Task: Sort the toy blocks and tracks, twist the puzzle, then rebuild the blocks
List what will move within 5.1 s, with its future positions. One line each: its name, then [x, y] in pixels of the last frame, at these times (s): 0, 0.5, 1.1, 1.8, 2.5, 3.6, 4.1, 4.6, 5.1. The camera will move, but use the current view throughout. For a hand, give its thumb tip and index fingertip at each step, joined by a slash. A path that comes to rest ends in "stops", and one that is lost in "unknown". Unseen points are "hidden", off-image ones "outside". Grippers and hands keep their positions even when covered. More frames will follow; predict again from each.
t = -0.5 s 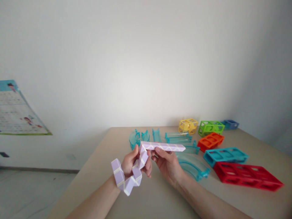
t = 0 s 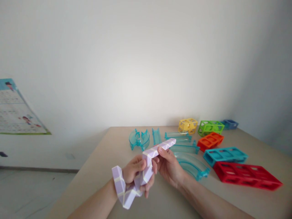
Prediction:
purple and white snake puzzle: [147, 171] [148, 163] [153, 166] [149, 164] [147, 172] [145, 177] [144, 171] [146, 171] [149, 178]
left hand: [145, 159]/[154, 171] [147, 149]/[148, 155] [151, 157]/[156, 158] [148, 148]/[153, 154] [151, 156]/[153, 166] [149, 162]/[151, 175] [150, 153]/[160, 166] [150, 150]/[158, 162] [150, 150]/[160, 163]
right hand: [159, 147]/[156, 154] [158, 146]/[162, 152] [160, 144]/[162, 159] [161, 144]/[155, 147] [159, 145]/[159, 160] [157, 152]/[163, 166] [156, 148]/[162, 166] [157, 143]/[164, 159] [156, 144]/[161, 157]

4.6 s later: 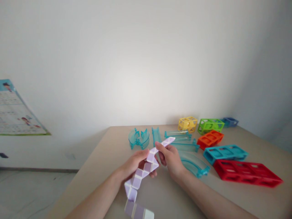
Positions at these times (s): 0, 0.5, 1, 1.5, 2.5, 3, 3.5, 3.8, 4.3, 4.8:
purple and white snake puzzle: [145, 170] [148, 177] [146, 180] [148, 181] [144, 178] [143, 177] [141, 179] [139, 179] [131, 175] [131, 175]
left hand: [149, 149]/[157, 161] [149, 149]/[159, 162] [148, 149]/[156, 163] [149, 150]/[155, 164] [145, 145]/[151, 158] [146, 146]/[149, 148] [145, 145]/[147, 150] [142, 145]/[146, 148] [140, 144]/[145, 146] [140, 145]/[144, 145]
right hand: [156, 142]/[163, 158] [155, 142]/[160, 156] [159, 143]/[155, 150] [157, 144]/[155, 153] [150, 155]/[159, 156] [150, 154]/[151, 155] [149, 152]/[152, 159] [150, 147]/[154, 162] [155, 145]/[155, 153] [155, 146]/[155, 157]

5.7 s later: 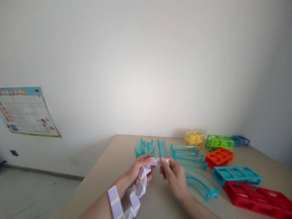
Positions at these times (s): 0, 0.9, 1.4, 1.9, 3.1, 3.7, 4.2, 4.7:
purple and white snake puzzle: [141, 187] [141, 187] [141, 186] [140, 186] [131, 181] [131, 183] [130, 183] [133, 186]
left hand: [151, 159]/[152, 163] [147, 154]/[149, 158] [146, 152]/[150, 156] [145, 151]/[148, 156] [145, 152]/[148, 160] [146, 153]/[149, 160] [148, 155]/[150, 165] [149, 160]/[150, 164]
right hand: [161, 159]/[161, 168] [160, 158]/[156, 173] [160, 159]/[154, 172] [157, 161]/[152, 175] [157, 162]/[156, 173] [156, 164]/[157, 177] [155, 165]/[156, 180] unknown

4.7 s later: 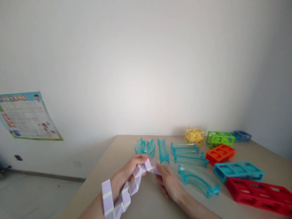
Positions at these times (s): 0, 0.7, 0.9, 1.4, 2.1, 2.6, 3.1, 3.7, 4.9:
purple and white snake puzzle: [132, 186] [141, 166] [140, 164] [142, 157] [145, 155] [145, 155] [145, 155] [145, 154] [125, 145]
left hand: [147, 159]/[149, 163] [131, 143]/[131, 145] [130, 142]/[130, 146] [126, 141]/[124, 144] [138, 146]/[142, 143] [142, 149]/[150, 146] [141, 151]/[148, 142] [141, 152]/[146, 141] [123, 142]/[128, 139]

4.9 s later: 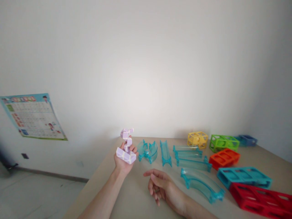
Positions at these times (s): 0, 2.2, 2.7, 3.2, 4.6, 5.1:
purple and white snake puzzle: [127, 146] [118, 142] [119, 141] stops
left hand: [126, 143]/[130, 141] [121, 143]/[118, 141] unknown

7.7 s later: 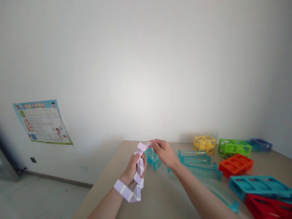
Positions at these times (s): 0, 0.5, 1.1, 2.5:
purple and white snake puzzle: [139, 173] [141, 175] [141, 173] [139, 184]
left hand: [138, 152]/[144, 159] [143, 159]/[145, 166] [141, 158]/[145, 166] [141, 154]/[145, 164]
right hand: [152, 142]/[151, 150] [152, 142]/[154, 154] [152, 144]/[154, 155] [149, 146]/[156, 159]

